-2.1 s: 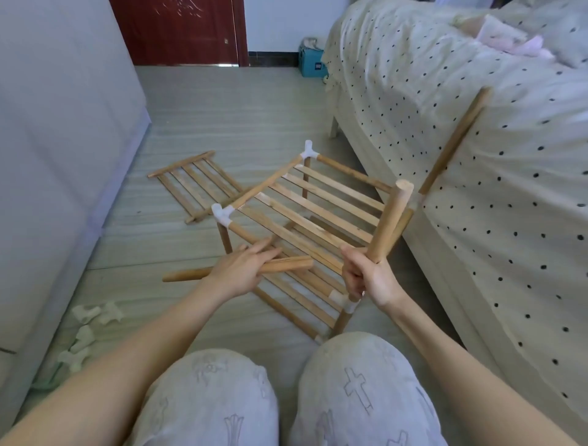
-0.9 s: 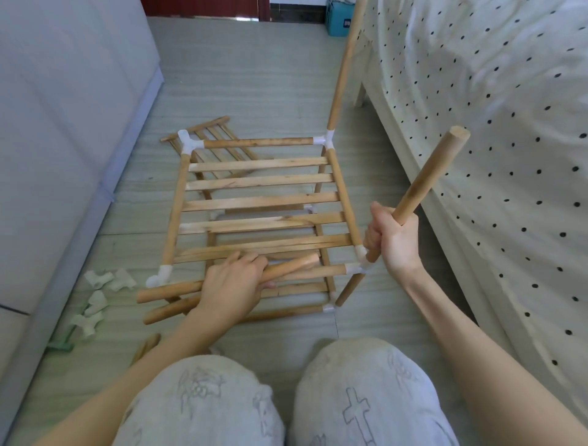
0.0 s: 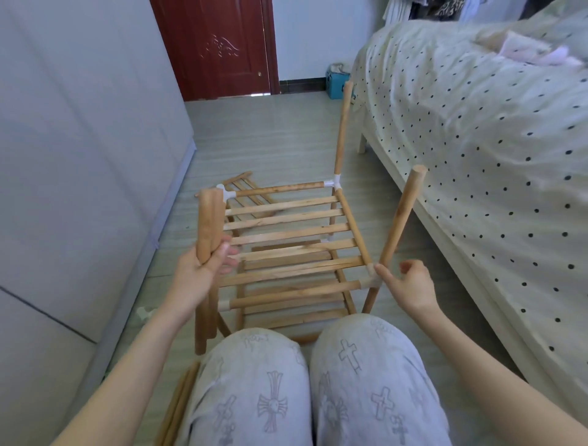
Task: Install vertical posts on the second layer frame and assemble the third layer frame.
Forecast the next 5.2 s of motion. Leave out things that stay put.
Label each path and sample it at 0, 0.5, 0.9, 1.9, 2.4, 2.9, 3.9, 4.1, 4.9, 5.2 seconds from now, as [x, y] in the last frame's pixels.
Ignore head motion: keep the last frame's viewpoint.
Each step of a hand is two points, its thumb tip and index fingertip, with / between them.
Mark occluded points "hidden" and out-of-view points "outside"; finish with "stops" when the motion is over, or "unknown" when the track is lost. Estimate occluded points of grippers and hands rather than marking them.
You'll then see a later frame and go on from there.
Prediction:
wooden slatted rack frame: [289, 244] [288, 245] [289, 244] [289, 243] [289, 243] [280, 232] [311, 222] [309, 220] [303, 239] [300, 239]
round wooden rod: [216, 262] [118, 251] [111, 252] [165, 252] [163, 252] [245, 240] [391, 206] [391, 207] [424, 212] [424, 212]
round wooden rod: [203, 271] [114, 262] [111, 271] [166, 259] [170, 247] [229, 266] [261, 279] [267, 286] [159, 223] [163, 224]
left hand: [227, 243]/[232, 238] [139, 235]/[140, 226] [140, 247]/[138, 239] [197, 250]/[200, 244] [195, 254]/[194, 249] [255, 264]/[260, 243] [248, 298]/[265, 266] [271, 283]/[276, 278] [179, 222]/[171, 219] [188, 232]/[180, 227]
right hand: [374, 264]/[396, 266] [315, 301]/[310, 274] [317, 305]/[310, 274] [315, 307]/[311, 277] [316, 289]/[315, 283] [312, 269]/[306, 249] [356, 284]/[365, 296] [319, 263]/[315, 245] [329, 277]/[324, 277] [329, 277]/[323, 279]

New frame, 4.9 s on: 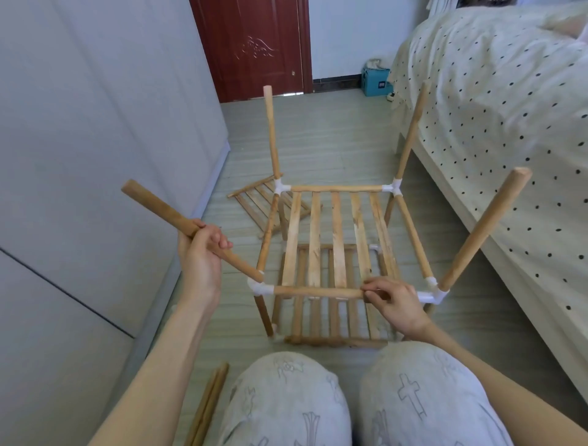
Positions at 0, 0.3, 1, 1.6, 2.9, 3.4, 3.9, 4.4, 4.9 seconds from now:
round wooden rod: [195, 231] [198, 231] [221, 225] [226, 228] [194, 187] [210, 236] [212, 219] [210, 227] [224, 230]
left hand: [214, 229]/[206, 227] [222, 240]/[215, 235] [244, 235]/[239, 237] [254, 225]/[246, 249] [234, 213]/[235, 204] [213, 229]/[207, 224] [219, 221]/[202, 213] [219, 228]/[203, 217] [246, 234]/[233, 221]

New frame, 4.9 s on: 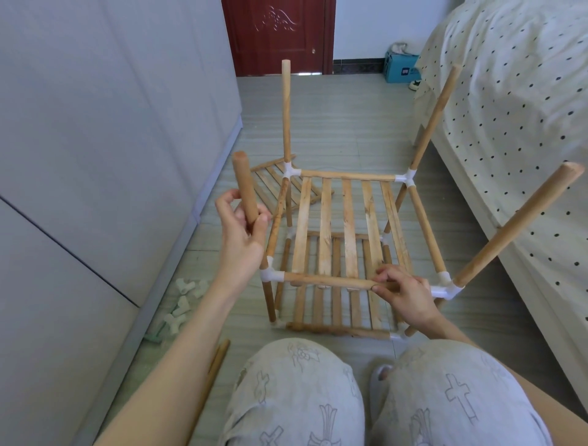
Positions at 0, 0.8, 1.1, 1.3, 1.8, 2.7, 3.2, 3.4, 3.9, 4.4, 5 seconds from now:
wooden slatted rack frame: [349, 235] [341, 220] [348, 219] [351, 219] [363, 221] [337, 213] [345, 215] stops
round wooden rod: [516, 225] [494, 166] [497, 161] [504, 150] [517, 119] [418, 115] stops
round wooden rod: [251, 207] [312, 213] [322, 214] [363, 219] [447, 217] [465, 192] stops
white plastic three-way connector: [175, 323] [175, 323] [175, 323] [175, 323] [175, 323] [175, 323] [175, 323] [180, 319] [209, 305] [221, 189] [232, 125]
left hand: [265, 214]/[255, 199] [337, 211]/[333, 217] [328, 267]/[320, 235] [308, 280]/[309, 238] [331, 242]/[329, 232] [287, 297]/[295, 270] [188, 328]/[178, 305] [181, 325]/[171, 309] [203, 304]/[198, 297] [210, 189]/[199, 169] [215, 123]/[231, 98]
right hand: [373, 287]/[373, 288] [393, 252]/[390, 239] [341, 285]/[337, 263] [375, 273]/[358, 267] [405, 261]/[425, 227] [364, 266]/[365, 276] [265, 253]/[266, 219] [265, 252]/[266, 221] [272, 256]/[270, 222] [230, 198]/[229, 191] [239, 141]/[236, 127]

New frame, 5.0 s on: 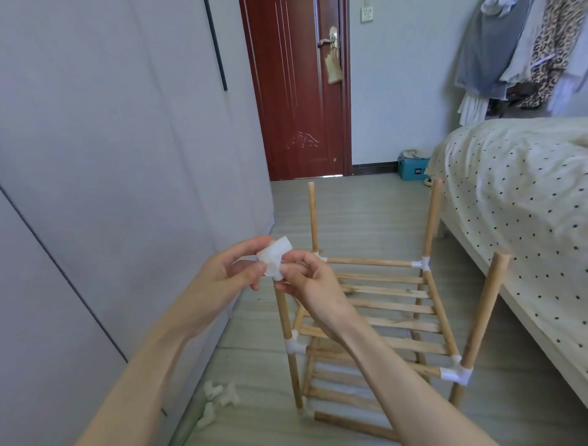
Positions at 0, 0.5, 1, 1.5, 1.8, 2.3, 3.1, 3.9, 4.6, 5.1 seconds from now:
wooden slatted rack frame: [372, 317] [372, 317] [372, 317] [372, 317] [372, 317] [372, 317] [372, 317] [397, 319] [401, 322] [372, 325]
round wooden rod: [432, 218] [432, 218] [432, 218] [432, 218] [432, 218] [432, 218] [432, 218] [397, 205] [396, 202] [305, 217]
round wooden rod: [484, 310] [484, 310] [484, 310] [484, 310] [484, 310] [484, 310] [484, 310] [547, 250] [543, 244] [433, 215]
white plastic three-way connector: [274, 256] [265, 225] [272, 225] [277, 236] [273, 237] [270, 244] [285, 250] [451, 266] [453, 264] [510, 248]
left hand: [264, 265]/[275, 242] [268, 215]/[268, 209] [279, 217]/[267, 207] [266, 225]/[276, 223] [267, 228]/[274, 222] [263, 239]/[280, 242] [268, 243]/[304, 243] [431, 328]/[450, 302] [355, 353]/[376, 328] [380, 378]/[399, 355]
right hand: [278, 268]/[277, 257] [280, 273]/[286, 253] [274, 279]/[278, 256] [286, 251]/[287, 240] [278, 232]/[274, 230] [275, 242]/[271, 238] [291, 249]/[285, 245] [475, 293]/[455, 294] [439, 345]/[439, 349] [485, 325]/[485, 326]

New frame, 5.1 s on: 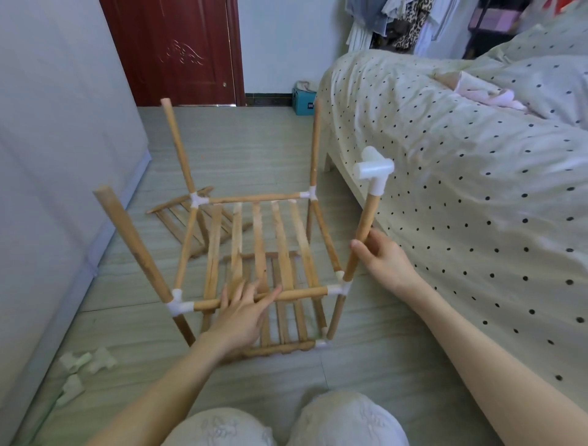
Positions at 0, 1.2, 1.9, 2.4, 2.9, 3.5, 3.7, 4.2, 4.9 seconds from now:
wooden slatted rack frame: [260, 257] [256, 257] [253, 254] [268, 218] [272, 197] stops
round wooden rod: [178, 145] [208, 141] stops
white plastic three-way connector: [375, 168] [372, 164] [406, 210] stops
slatted wooden shelf panel: [191, 223] [191, 223] [191, 223] [191, 223] [191, 223] [191, 223] [189, 212] [184, 215] [169, 229]
left hand: [262, 305]/[281, 281] [261, 314]/[279, 281] [166, 321]/[153, 298] [192, 271]/[189, 242] [193, 262]/[190, 246] [205, 252]/[204, 236] [202, 251]/[202, 237] [196, 253]/[194, 239] [198, 255]/[197, 252]
right hand: [350, 241]/[350, 242] [369, 176]/[359, 190] [255, 296]/[255, 269] [257, 254]/[247, 242] [266, 207]/[267, 199] [238, 208]/[244, 194] stops

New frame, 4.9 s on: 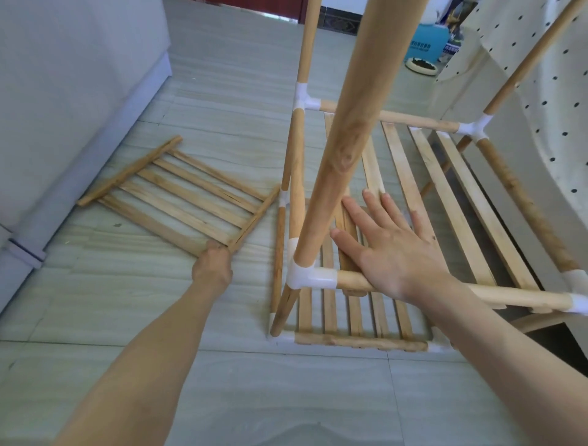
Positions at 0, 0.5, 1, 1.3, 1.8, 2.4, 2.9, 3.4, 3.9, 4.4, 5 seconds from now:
slatted wooden shelf panel: [179, 198] [184, 181] [35, 100] hidden hidden hidden hidden hidden hidden hidden hidden
left hand: [220, 262]/[218, 253] [172, 218]/[168, 209] unknown
right hand: [336, 226]/[344, 186] [331, 262]/[343, 216] outside unknown

